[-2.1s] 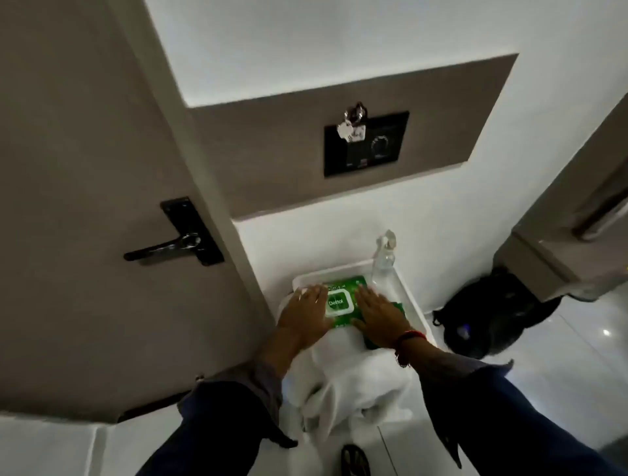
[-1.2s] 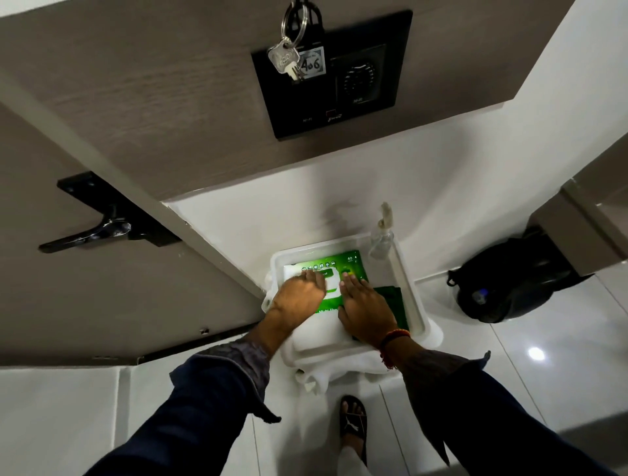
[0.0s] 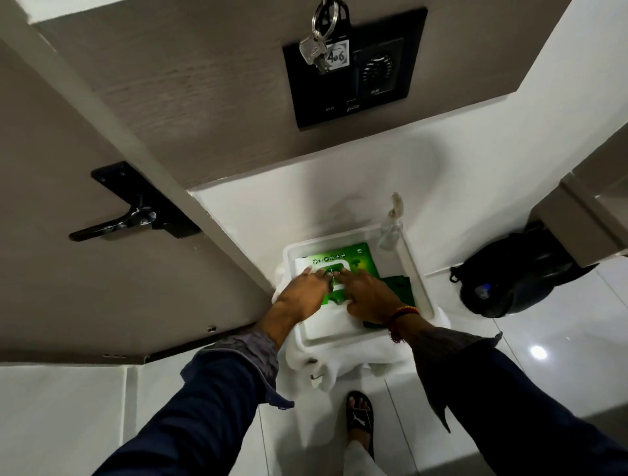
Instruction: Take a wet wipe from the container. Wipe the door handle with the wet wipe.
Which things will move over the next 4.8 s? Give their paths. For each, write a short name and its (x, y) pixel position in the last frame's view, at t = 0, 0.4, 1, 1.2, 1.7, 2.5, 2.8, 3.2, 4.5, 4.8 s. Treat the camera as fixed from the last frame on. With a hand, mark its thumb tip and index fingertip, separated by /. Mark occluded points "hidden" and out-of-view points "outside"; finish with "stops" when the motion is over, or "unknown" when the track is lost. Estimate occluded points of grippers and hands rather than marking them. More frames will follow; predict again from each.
white wet wipe: (309, 266) (288, 267) (72, 256) (32, 255) (39, 234) (107, 254) (92, 226) (117, 221) (118, 225) (126, 220)
left hand: (317, 288)/(331, 280) (279, 263)/(279, 270) (21, 257)/(27, 236) (6, 277)/(10, 262) (19, 259)/(30, 260) (44, 262)/(56, 256) (33, 220)/(35, 216) (158, 246)/(132, 211) (152, 212)/(127, 215) (156, 205)/(133, 208)
right hand: (354, 301)/(343, 287) (303, 274)/(305, 271) (113, 260)/(99, 270) (80, 254)/(62, 264) (69, 243)/(62, 250) (145, 231)/(159, 243) (122, 207)/(140, 221) (123, 203)/(131, 183) (143, 129)/(88, 58) (141, 128)/(87, 59)

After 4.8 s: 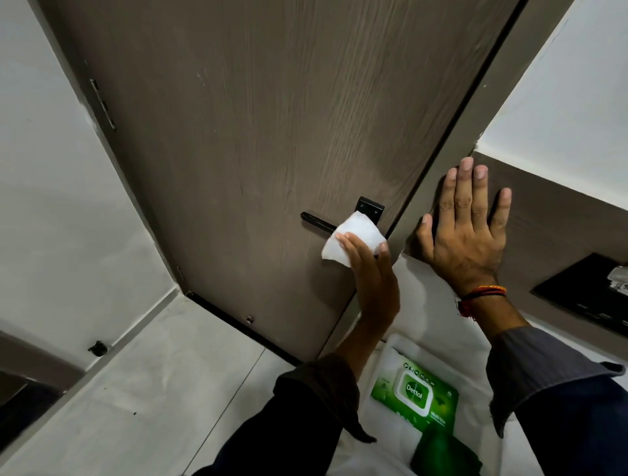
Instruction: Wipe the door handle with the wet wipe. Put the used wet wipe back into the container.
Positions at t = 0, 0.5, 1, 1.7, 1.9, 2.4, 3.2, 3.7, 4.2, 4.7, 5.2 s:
white wet wipe: (353, 238) (330, 224) (332, 235) (358, 240) (348, 238) (354, 237) (319, 226) (336, 230) (340, 228) (401, 297) (452, 404)
left hand: (384, 249)/(359, 233) (358, 243)/(345, 227) (340, 265)/(333, 234) (336, 253)/(362, 241) (326, 246)/(354, 239) (339, 260)/(365, 237) (309, 255)/(316, 219) (325, 259)/(335, 225) (319, 244)/(331, 228) (387, 333)/(399, 304) (454, 396)/(460, 374)
right hand: (432, 209)/(462, 169) (432, 208)/(462, 168) (440, 212)/(470, 173) (434, 210)/(464, 171) (435, 213)/(465, 173) (431, 212)/(458, 170) (429, 214)/(457, 174) (429, 217)/(455, 177) (422, 217)/(450, 173) (415, 315)/(392, 307) (477, 412)/(460, 390)

